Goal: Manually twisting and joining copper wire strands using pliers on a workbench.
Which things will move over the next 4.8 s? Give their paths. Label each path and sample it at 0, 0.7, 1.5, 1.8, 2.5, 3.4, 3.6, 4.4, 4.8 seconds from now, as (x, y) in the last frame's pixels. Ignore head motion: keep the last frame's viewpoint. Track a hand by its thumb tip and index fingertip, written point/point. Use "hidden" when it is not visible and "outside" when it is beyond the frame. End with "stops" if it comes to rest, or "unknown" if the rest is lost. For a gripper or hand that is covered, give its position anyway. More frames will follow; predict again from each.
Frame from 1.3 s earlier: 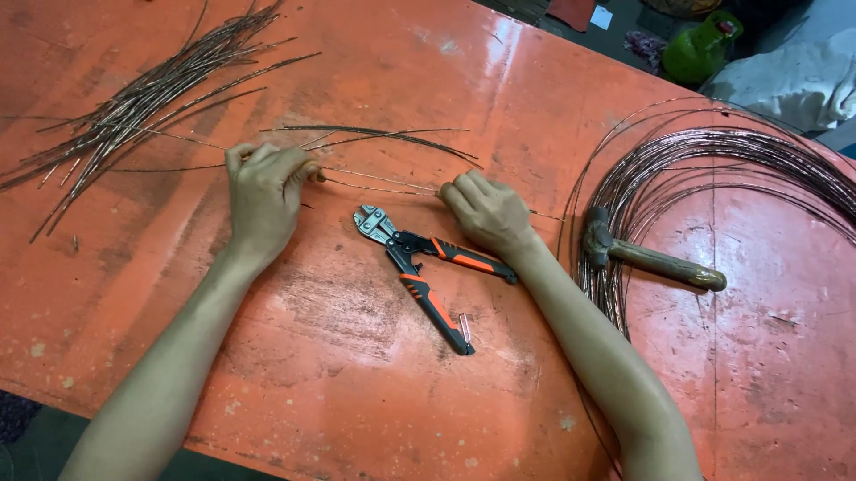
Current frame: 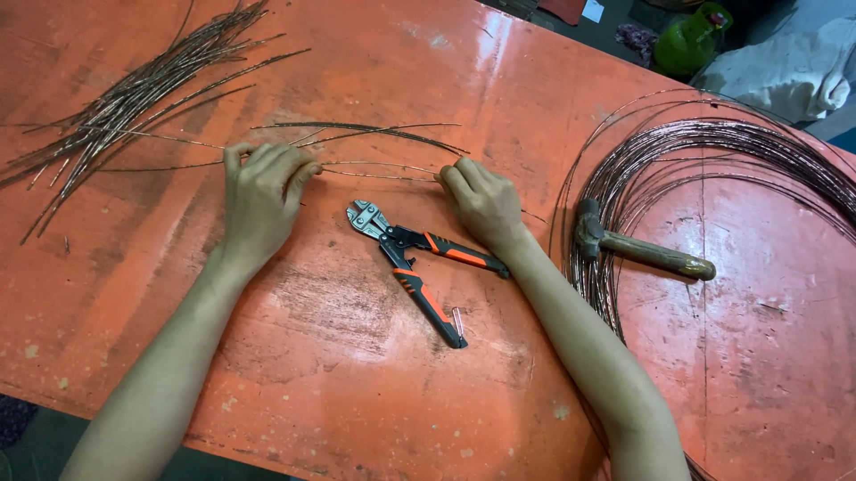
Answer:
left hand: (320, 163)/(314, 167) (324, 170)/(320, 163) (309, 165)/(307, 161) (305, 155)/(298, 151) (297, 151)/(288, 148) (302, 158)/(290, 159) (302, 159)/(291, 160) (302, 159)/(291, 159) (295, 155)/(290, 153)
right hand: (440, 174)/(448, 179) (451, 178)/(438, 172) (445, 175)/(443, 171) (456, 164)/(451, 162) (475, 158)/(459, 151) (475, 158)/(459, 153) (475, 158)/(459, 153) (474, 163)/(456, 154) (465, 166)/(451, 161)

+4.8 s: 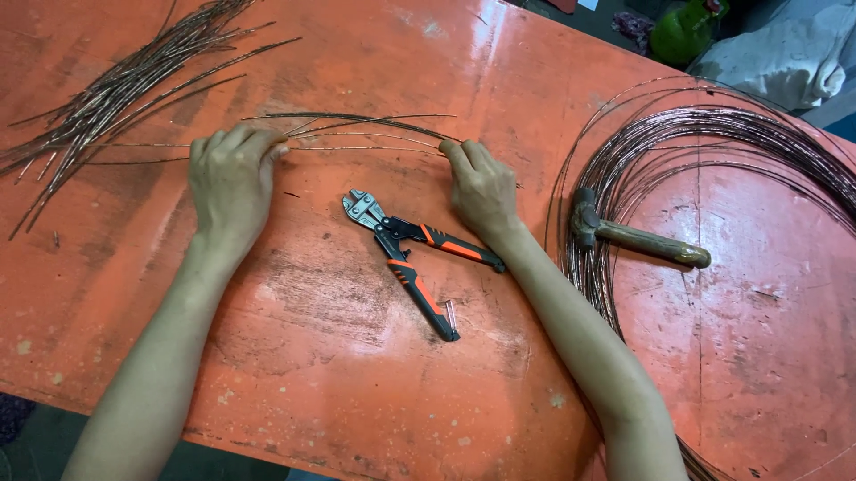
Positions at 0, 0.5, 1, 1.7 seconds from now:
left hand: (286, 146)/(281, 144) (287, 151)/(280, 149) (292, 158)/(285, 148) (302, 165)/(285, 153)

